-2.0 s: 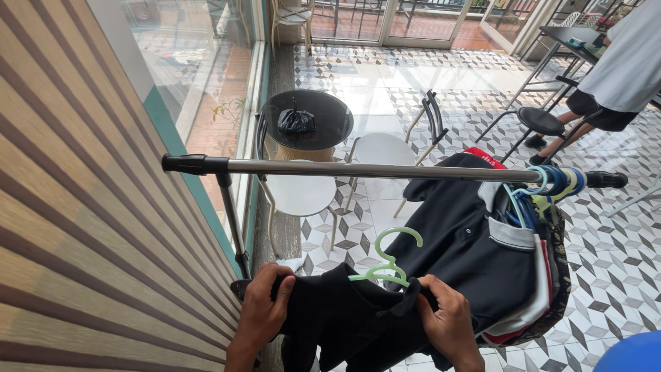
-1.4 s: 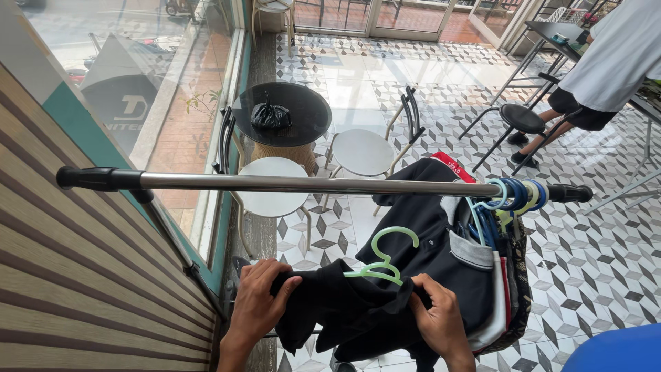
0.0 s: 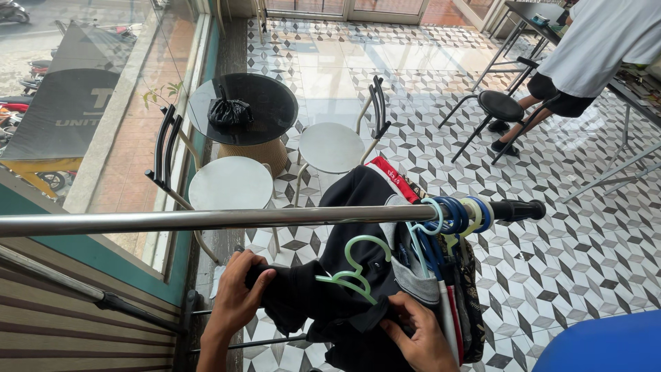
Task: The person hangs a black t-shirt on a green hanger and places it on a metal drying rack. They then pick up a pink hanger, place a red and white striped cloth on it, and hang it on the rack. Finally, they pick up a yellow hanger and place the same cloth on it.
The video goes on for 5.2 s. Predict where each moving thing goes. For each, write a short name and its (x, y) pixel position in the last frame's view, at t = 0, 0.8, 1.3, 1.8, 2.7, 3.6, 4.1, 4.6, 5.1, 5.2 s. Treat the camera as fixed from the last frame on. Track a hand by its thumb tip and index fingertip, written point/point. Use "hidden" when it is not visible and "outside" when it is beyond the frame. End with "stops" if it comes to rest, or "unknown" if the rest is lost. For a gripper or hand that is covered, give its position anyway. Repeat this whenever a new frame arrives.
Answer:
black t-shirt with white lettering: (325, 307) (306, 290) (334, 300) (338, 287) (359, 269) (363, 276) stops
light green plastic hanger: (355, 274) (325, 259) (355, 265) (376, 265) (415, 266) (425, 247) (420, 244) stops
left hand: (274, 270)/(262, 271) (244, 309)/(228, 310) (290, 348)/(283, 347) (345, 356)/(341, 361) (377, 288)/(376, 286) (418, 340)/(403, 311) (410, 340)/(404, 306) (424, 354)/(404, 301) (412, 350)/(402, 296) (414, 350)/(403, 294)
right hand: (383, 324)/(386, 299) (332, 316)/(351, 279) (312, 318)/(329, 296) (351, 313)/(359, 302) (398, 314)/(401, 305) (411, 296)/(423, 283) (408, 291)/(418, 281) (404, 285)/(417, 275) stops

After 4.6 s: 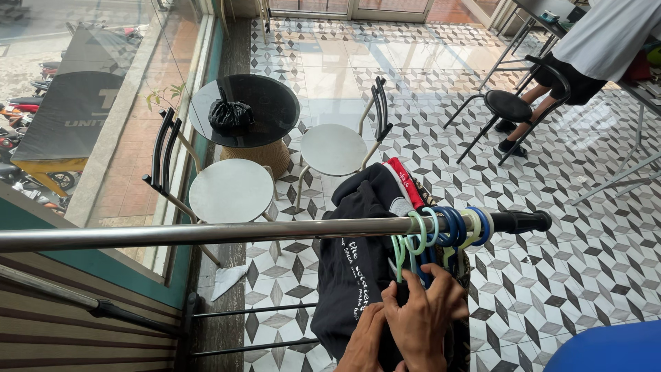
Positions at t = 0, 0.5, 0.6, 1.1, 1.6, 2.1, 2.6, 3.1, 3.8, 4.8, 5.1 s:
left hand: (409, 360)/(392, 305) (399, 355)/(390, 300) (401, 355)/(391, 298) (409, 351)/(391, 299) (402, 356)/(385, 307) (361, 343)/(358, 323) outside outside outside outside outside
right hand: (392, 289)/(405, 278) (391, 286)/(405, 275) (392, 287)/(405, 274) (389, 286)/(402, 274) (383, 290)/(399, 274) (328, 305)/(336, 291) outside/(231, 370) outside outside outside outside

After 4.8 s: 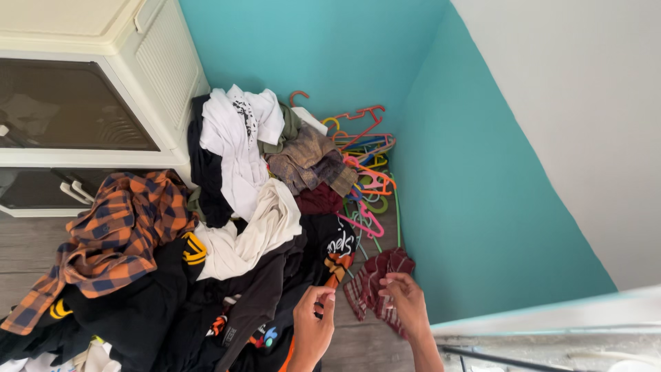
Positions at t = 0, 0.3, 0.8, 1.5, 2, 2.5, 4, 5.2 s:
pink plastic hanger: (365, 219) (365, 219) (357, 207) (368, 191) (383, 201) (397, 200) (390, 190) (355, 195)
yellow plastic hanger: hidden hidden (366, 150) (351, 137) (368, 143) (368, 140) (392, 151) (387, 178)
left hand: (332, 295)/(334, 294) (338, 258)/(338, 258) (338, 238)/(338, 237) (348, 238)/(347, 239) (354, 240)/(354, 240) (389, 196)/(382, 183) (397, 201)/(400, 192) (354, 246)/(351, 238)
right hand: (392, 280)/(388, 276) (387, 238)/(387, 231) (367, 215)/(371, 211) (392, 212)/(384, 219) (407, 229)/(392, 233) (412, 248)/(410, 251) (423, 253)/(408, 255) (386, 289)/(390, 268)

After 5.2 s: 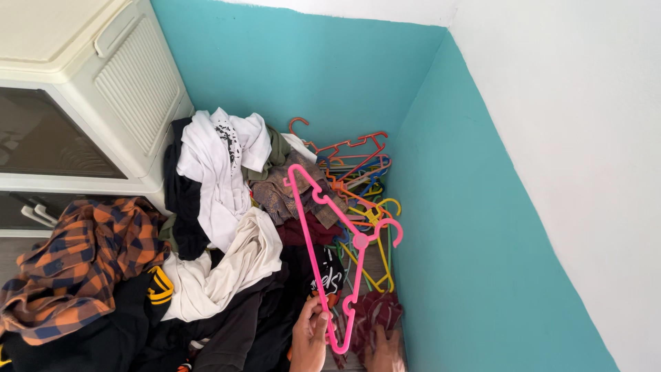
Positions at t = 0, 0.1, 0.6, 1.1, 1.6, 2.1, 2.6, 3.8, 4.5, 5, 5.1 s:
pink plastic hanger: (333, 253) (330, 256) (328, 259) (333, 272) (330, 278) (338, 273) (331, 269) (332, 280) (325, 272) (338, 266) (337, 267)
red and white striped cloth: (372, 318) (370, 323) (380, 327) (357, 322) (340, 321) (329, 321) (329, 303) (326, 315) (315, 319) (318, 320) (321, 320)
left hand: (328, 311)/(327, 299) (324, 315)/(324, 302) (320, 320)/(320, 306) (320, 335)/(321, 320) (313, 341)/(316, 322) (300, 333)/(307, 317) (295, 329)/(300, 314) (298, 336)/(302, 321) (296, 327)/(299, 315) (303, 328)/(306, 314) (306, 329)/(307, 314)
right hand: (367, 348)/(373, 325) (370, 346)/(374, 328) (396, 351)/(401, 334) (371, 336)/(376, 335) (354, 320)/(362, 301) (339, 321)/(347, 309) (347, 294)/(353, 285) (344, 309)/(353, 302) (326, 323)/(332, 306) (327, 320)/(335, 311) (335, 320)/(342, 312)

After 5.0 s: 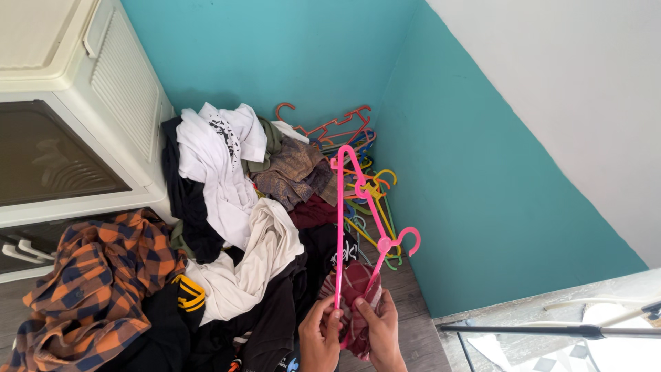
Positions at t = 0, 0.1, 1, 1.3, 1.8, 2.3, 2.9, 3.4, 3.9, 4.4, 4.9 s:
pink plastic hanger: (359, 246) (358, 247) (355, 256) (354, 254) (363, 256) (362, 254) (343, 238) (349, 243) (335, 235) (341, 237) (349, 224)
red and white striped cloth: (354, 300) (357, 298) (363, 303) (354, 310) (367, 304) (361, 308) (352, 314) (362, 307) (356, 312) (363, 294) (359, 300)
left hand: (339, 310)/(338, 297) (341, 311)/(339, 297) (338, 320)/(337, 301) (336, 315)/(336, 301) (344, 320)/(344, 306) (343, 317)/(341, 302) (332, 304)/(331, 292) (340, 308)/(339, 295) (333, 303)/(331, 289) (346, 314)/(341, 296) (349, 323)/(350, 307)
right hand: (360, 299)/(365, 288) (367, 297)/(371, 288) (368, 306)/(378, 293) (359, 315)/(361, 289) (371, 303)/(378, 297) (365, 308)/(371, 300) (349, 314)/(358, 299) (364, 305)/(371, 293) (352, 314)/(361, 303) (364, 294)/(372, 285) (360, 300)/(368, 292)

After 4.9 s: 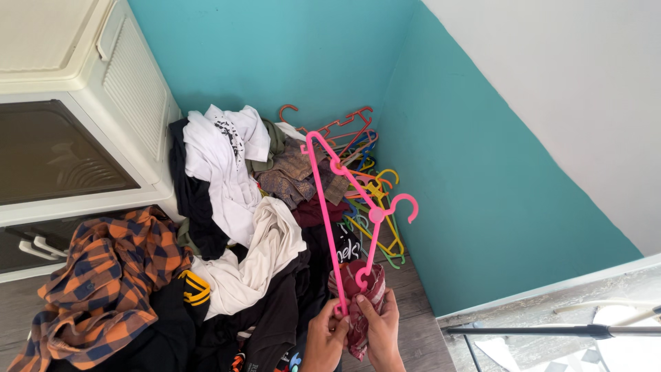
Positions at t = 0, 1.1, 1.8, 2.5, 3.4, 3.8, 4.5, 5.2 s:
pink plastic hanger: (348, 222) (339, 219) (282, 230) (304, 229) (282, 258) (281, 281) (281, 291) (302, 297)
red and white striped cloth: (358, 297) (361, 301) (359, 305) (361, 304) (370, 300) (362, 300) (374, 295) (378, 291)
left hand: (349, 319)/(350, 304) (346, 317)/(349, 302) (340, 303)/(341, 302) (345, 314)/(346, 309) (309, 292)/(311, 289) (322, 300)/(323, 298) (323, 304)/(325, 304) (338, 311)/(334, 303)
right hand: (360, 296)/(368, 289) (361, 300)/(368, 291) (358, 306)/(367, 297) (363, 304)/(370, 296) (376, 298)/(382, 288) (372, 295)/(377, 288) (386, 290)/(391, 283) (395, 286)/(401, 279)

